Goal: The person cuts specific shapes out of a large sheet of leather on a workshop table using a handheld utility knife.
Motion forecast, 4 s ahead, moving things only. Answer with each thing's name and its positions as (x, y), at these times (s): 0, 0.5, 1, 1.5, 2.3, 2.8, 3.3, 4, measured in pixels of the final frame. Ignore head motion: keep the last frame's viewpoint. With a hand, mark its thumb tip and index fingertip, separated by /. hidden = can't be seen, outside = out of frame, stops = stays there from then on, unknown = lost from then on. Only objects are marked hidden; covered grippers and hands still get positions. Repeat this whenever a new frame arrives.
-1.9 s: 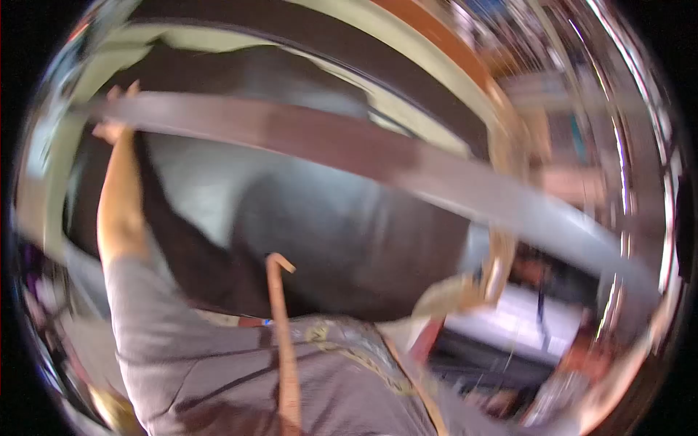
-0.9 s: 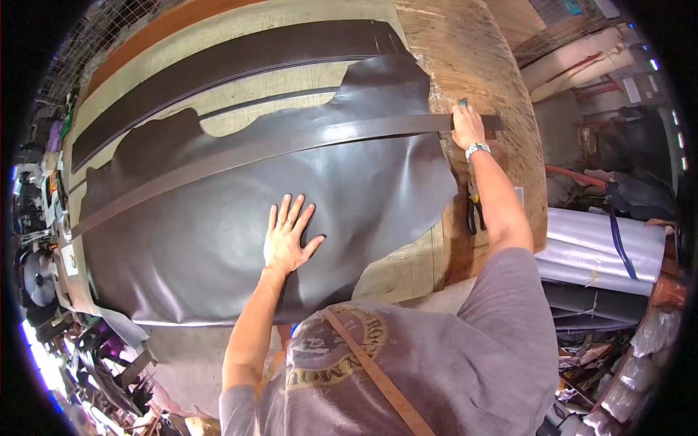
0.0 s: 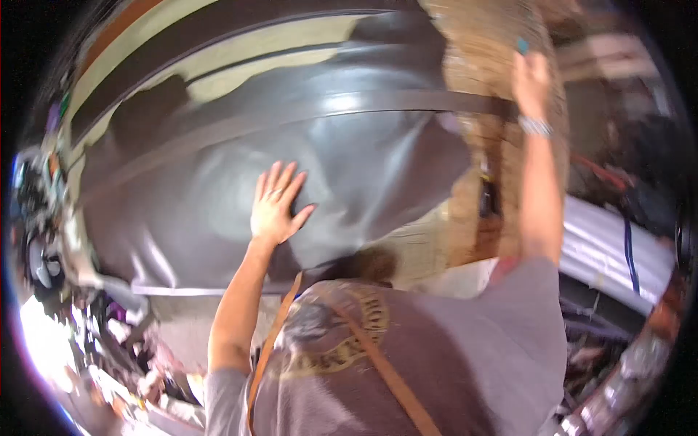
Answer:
large dark brown leather sheet: (262, 174) (262, 174) (186, 198) (132, 251) (123, 233) (120, 236) (139, 232) (185, 217)
teal utility knife: (522, 47) (452, 212) (450, 223) (449, 234) stops
left hand: (311, 206)/(302, 173) (303, 216)/(289, 184) (132, 275)/(117, 265) (100, 285)/(93, 288) (88, 264)/(90, 272) (89, 266)/(91, 275) (90, 267)/(85, 270) (155, 290)/(171, 274)
right hand: (517, 56)/(526, 63) (457, 209)/(467, 211) (312, 263)/(331, 247) (277, 258)/(309, 249) (249, 280)/(259, 281) (245, 290)/(254, 285) (267, 300)/(264, 291) (405, 179)/(431, 177)

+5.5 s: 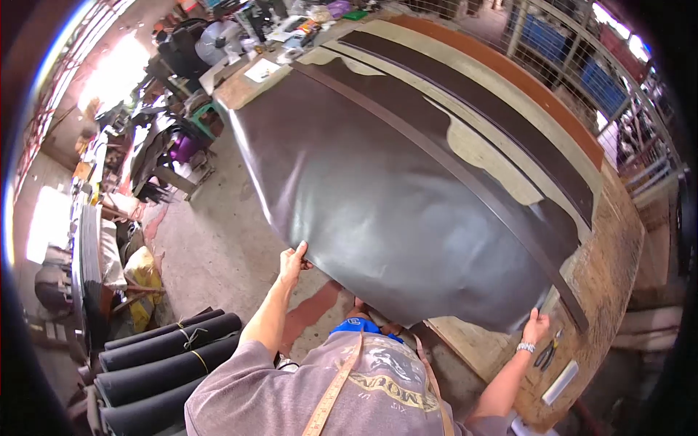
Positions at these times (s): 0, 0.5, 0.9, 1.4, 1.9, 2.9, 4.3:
long metal straightedge: (450, 165) (450, 165) (450, 165) (450, 165) (450, 165) (367, 108) (413, 133)
large dark brown leather sheet: (398, 207) (422, 228) (428, 226) (426, 233) (404, 214) (328, 133) (385, 235)
left hand: (304, 242)/(306, 253) (302, 247)/(301, 260) (304, 247)/(305, 255) (302, 248)/(303, 256) (307, 232)/(294, 226) (280, 78)/(272, 87) (352, 173)/(346, 147)
right hand: (534, 305)/(535, 315) (533, 313)/(533, 323) (533, 314)/(532, 324) (531, 318)/(530, 327) (531, 317)/(529, 326) (363, 111)/(375, 100) (507, 262)/(531, 272)

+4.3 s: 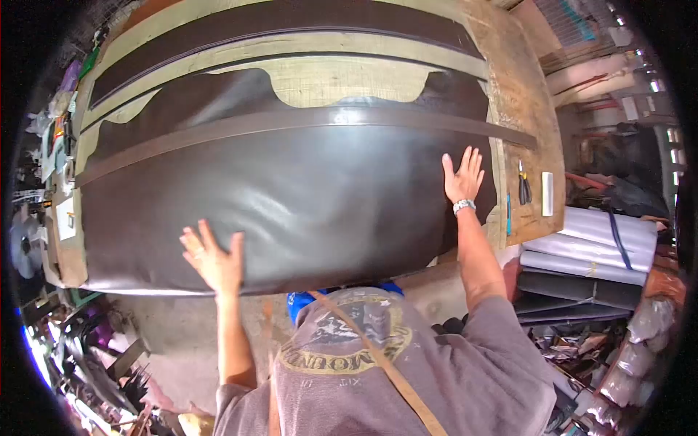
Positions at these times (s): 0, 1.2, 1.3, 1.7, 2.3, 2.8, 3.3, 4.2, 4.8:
large dark brown leather sheet: (289, 191) (289, 191) (289, 191) (289, 191) (255, 214) (230, 236) (211, 227) (244, 231) (245, 222)
left hand: (236, 234)/(202, 218) (93, 188)/(78, 194) (95, 187)/(79, 193) (144, 252)/(124, 243) (155, 331)/(164, 310) (103, 346)/(104, 329) (89, 329)/(84, 332) (74, 341)/(74, 338) (72, 336)/(72, 337)
right hand: (446, 159)/(471, 148) (336, 163)/(361, 145) (350, 164)/(375, 146) (224, 233)/(227, 204) (415, 273)/(392, 265) (407, 291)/(405, 280) (406, 291)/(406, 284) (401, 290)/(403, 287) (403, 288)/(404, 289)

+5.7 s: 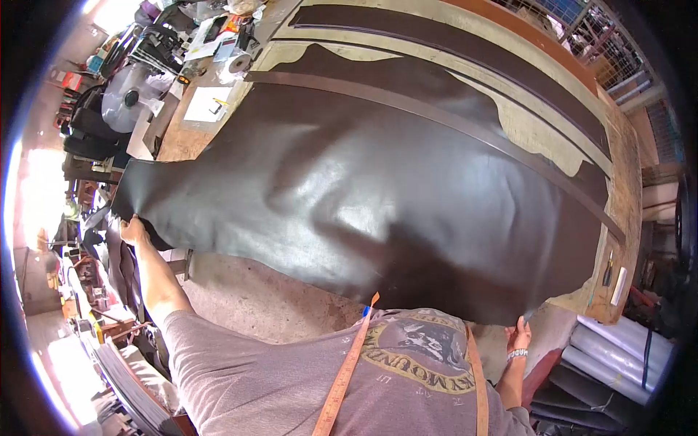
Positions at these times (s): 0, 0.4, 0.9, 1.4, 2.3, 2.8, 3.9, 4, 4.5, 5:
large dark brown leather sheet: (387, 191) (416, 188) (400, 163) (370, 146) (386, 133) (484, 179) (451, 201) (466, 206) (480, 218) (475, 216)
left hand: (134, 214)/(128, 217) (147, 224)/(143, 227) (304, 77)/(290, 69) (332, 47)/(305, 41) (345, 38)/(329, 35) (452, 168)/(448, 140) (377, 272)/(375, 267) (373, 276)/(367, 271) (372, 282)/(358, 276) (368, 282)/(354, 276)
right hand: (522, 316)/(519, 316) (520, 316)/(516, 324) (493, 121)/(505, 114) (465, 88)/(483, 94) (469, 80)/(478, 81) (524, 188)/(538, 173) (589, 257)/(589, 263) (589, 258)/(590, 264) (593, 259)/(593, 270) (594, 260)/(593, 271)

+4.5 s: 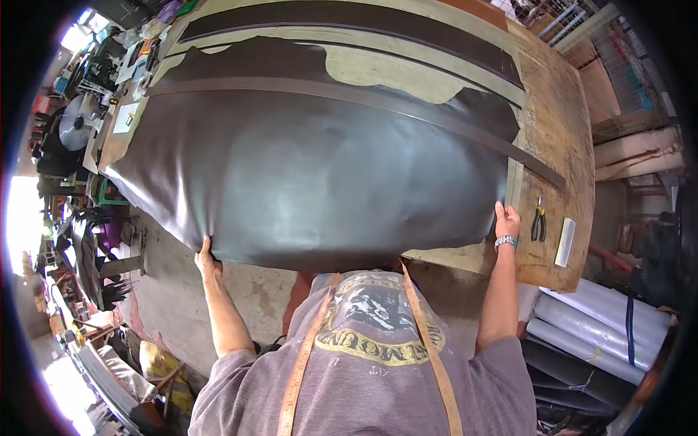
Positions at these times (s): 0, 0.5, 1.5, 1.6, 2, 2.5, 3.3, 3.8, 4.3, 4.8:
teal utility knife: (516, 235) (516, 235) (516, 235) (516, 235) (516, 235) (523, 241) (546, 226) (542, 225) (351, 97) (179, 53)
left hand: (207, 235)/(206, 234) (206, 236)/(205, 235) (210, 240)/(211, 244) (208, 237)/(204, 246) (335, 144)/(314, 128) (509, 196)/(509, 175) (491, 149)/(479, 122) (434, 128)/(418, 103) (193, 87)/(177, 86) (166, 91)/(152, 92)
right hand: (498, 201)/(504, 217) (498, 203)/(502, 218) (506, 215)/(508, 221) (516, 228)/(522, 230) (519, 245)/(531, 243) (518, 247)/(521, 244) (537, 217)/(531, 220) (531, 217)/(526, 220) (463, 138)/(469, 147) (163, 62)/(173, 64)

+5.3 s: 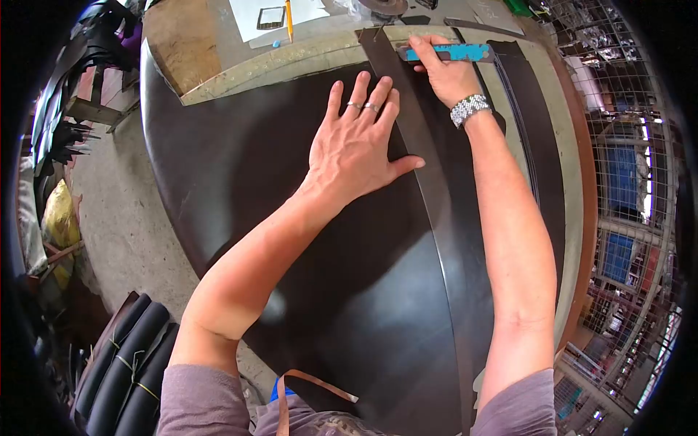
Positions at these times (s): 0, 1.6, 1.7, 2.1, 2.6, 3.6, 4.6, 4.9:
teal utility knife: (445, 52) hidden hidden (489, 406) (489, 423) outside outside outside
irregular dark leather offcut: hidden hidden hidden hidden hidden hidden (477, 417) outside

